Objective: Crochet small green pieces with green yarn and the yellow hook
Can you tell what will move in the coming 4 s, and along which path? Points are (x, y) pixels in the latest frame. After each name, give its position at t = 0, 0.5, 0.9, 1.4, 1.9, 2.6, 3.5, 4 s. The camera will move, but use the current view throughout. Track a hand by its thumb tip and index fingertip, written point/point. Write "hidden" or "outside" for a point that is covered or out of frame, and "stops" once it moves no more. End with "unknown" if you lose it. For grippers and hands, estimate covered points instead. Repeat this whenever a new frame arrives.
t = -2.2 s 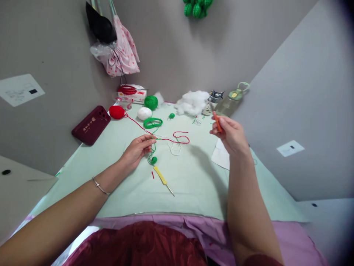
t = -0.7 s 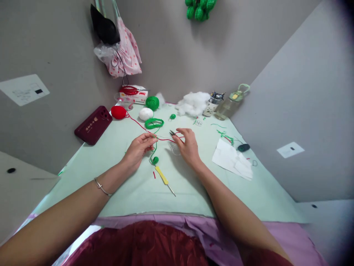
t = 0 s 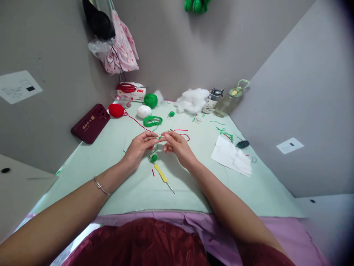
small green crochet piece in progress: (154, 157) (156, 157) (156, 158) (161, 154) (157, 156) (158, 155) stops
green working yarn strand: (159, 138) (152, 144) (153, 152) (157, 146) stops
left hand: (161, 139)/(158, 138) (153, 147)/(146, 140) (154, 161)/(151, 153) (157, 149)/(155, 146) (157, 142)/(154, 141) (158, 143)/(157, 137) (159, 143)/(158, 140) (159, 143)/(157, 142)
right hand: (163, 134)/(161, 137) (154, 152)/(156, 155) (152, 152)/(157, 155) (157, 144)/(162, 148) (154, 146)/(157, 152) (160, 137)/(159, 148) (159, 141)/(160, 149) (158, 142)/(162, 149)

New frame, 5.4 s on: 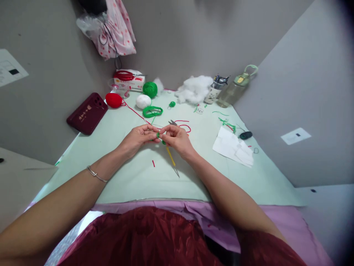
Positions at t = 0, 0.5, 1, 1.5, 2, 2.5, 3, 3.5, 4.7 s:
small green crochet piece in progress: (164, 143) (165, 144) (168, 143) (172, 141) (163, 147) (163, 146) stops
green working yarn strand: (158, 135) (159, 135) (150, 131) (159, 135) (157, 140) (155, 138) (154, 137) (156, 132) (158, 131)
left hand: (160, 135)/(158, 133) (161, 135)/(157, 133) (151, 127)/(147, 124) (158, 138)/(156, 139) (158, 140)/(156, 142) (157, 137)/(154, 139) (155, 140)/(153, 140) (158, 131)/(156, 135) (165, 136)/(159, 142)
right hand: (157, 135)/(161, 135) (159, 137)/(161, 137) (161, 134)/(163, 138) (167, 131)/(166, 133) (158, 142)/(160, 145) (159, 141)/(159, 142) (161, 141)/(159, 143) (159, 136)/(162, 138) (161, 135)/(159, 135)

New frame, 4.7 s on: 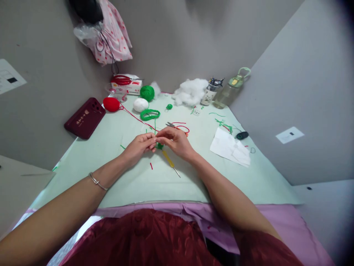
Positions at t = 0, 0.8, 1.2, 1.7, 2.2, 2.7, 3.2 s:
orange thread snips: (175, 128) (177, 128) (175, 127) (161, 132) (162, 133) (162, 133) (165, 132)
left hand: (162, 139)/(157, 145) (159, 136)/(157, 139) (156, 135)/(155, 138) (153, 132)/(152, 135) (155, 133)/(153, 137) (156, 133)/(154, 137) (161, 137)/(159, 142)
right hand: (158, 137)/(157, 138) (178, 131)/(176, 130) (176, 129)/(171, 125) (161, 132)/(159, 138) (160, 134)/(160, 140) (161, 132)/(161, 138) (159, 134)/(161, 139)

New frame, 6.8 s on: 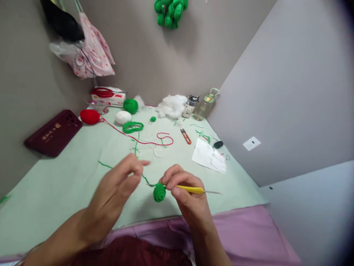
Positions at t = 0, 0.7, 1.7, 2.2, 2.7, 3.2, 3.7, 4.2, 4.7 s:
yellow crochet hook: (189, 190) (189, 190) hidden hidden (129, 236) (180, 181) (171, 209) (184, 200) (186, 187)
small green crochet piece in progress: (159, 193) (159, 182) hidden hidden (108, 189) (149, 181) (150, 177) (151, 182) (147, 182)
green working yarn strand: hidden (142, 163) hidden hidden (120, 151) (114, 159) stops
right hand: (171, 190)/(168, 188) (162, 181)/(165, 182) unknown

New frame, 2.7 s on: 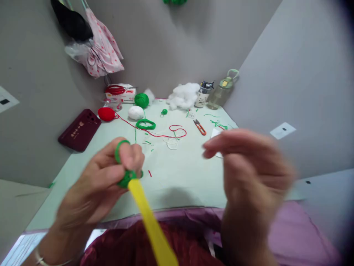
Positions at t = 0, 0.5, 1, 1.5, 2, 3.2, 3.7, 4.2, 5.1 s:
yellow crochet hook: (150, 222) (197, 172) (189, 199) (202, 191) (204, 178) (202, 168) (205, 164) (203, 166) (189, 204)
small green crochet piece in progress: (128, 178) (165, 171) (166, 168) (167, 173) (163, 172) (169, 172) (165, 174) (172, 172) (169, 168)
green working yarn strand: (135, 142) (130, 150) (130, 149) (130, 151) stops
left hand: (112, 175)/(116, 178) (166, 163)/(169, 164) (169, 168)/(167, 152) (171, 170)/(174, 153) (168, 168)/(170, 149) (168, 167)/(174, 151) (168, 168)/(176, 153) (174, 171)/(176, 153) (170, 167)/(171, 150)

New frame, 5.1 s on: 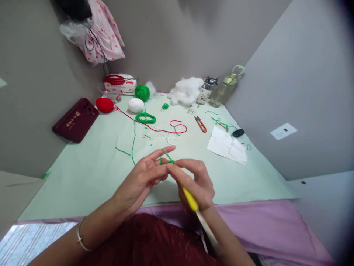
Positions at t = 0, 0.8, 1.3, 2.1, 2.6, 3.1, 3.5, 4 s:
yellow crochet hook: (191, 200) (206, 165) (208, 168) (211, 178) (211, 159) (218, 171) (186, 195) (209, 159)
right hand: (178, 173)/(169, 166) (185, 159)/(177, 159) (186, 162)/(179, 160) (186, 166)/(178, 163) (196, 158)/(187, 159) (191, 165)/(182, 163) (178, 168)/(171, 162) (191, 158)/(183, 158)

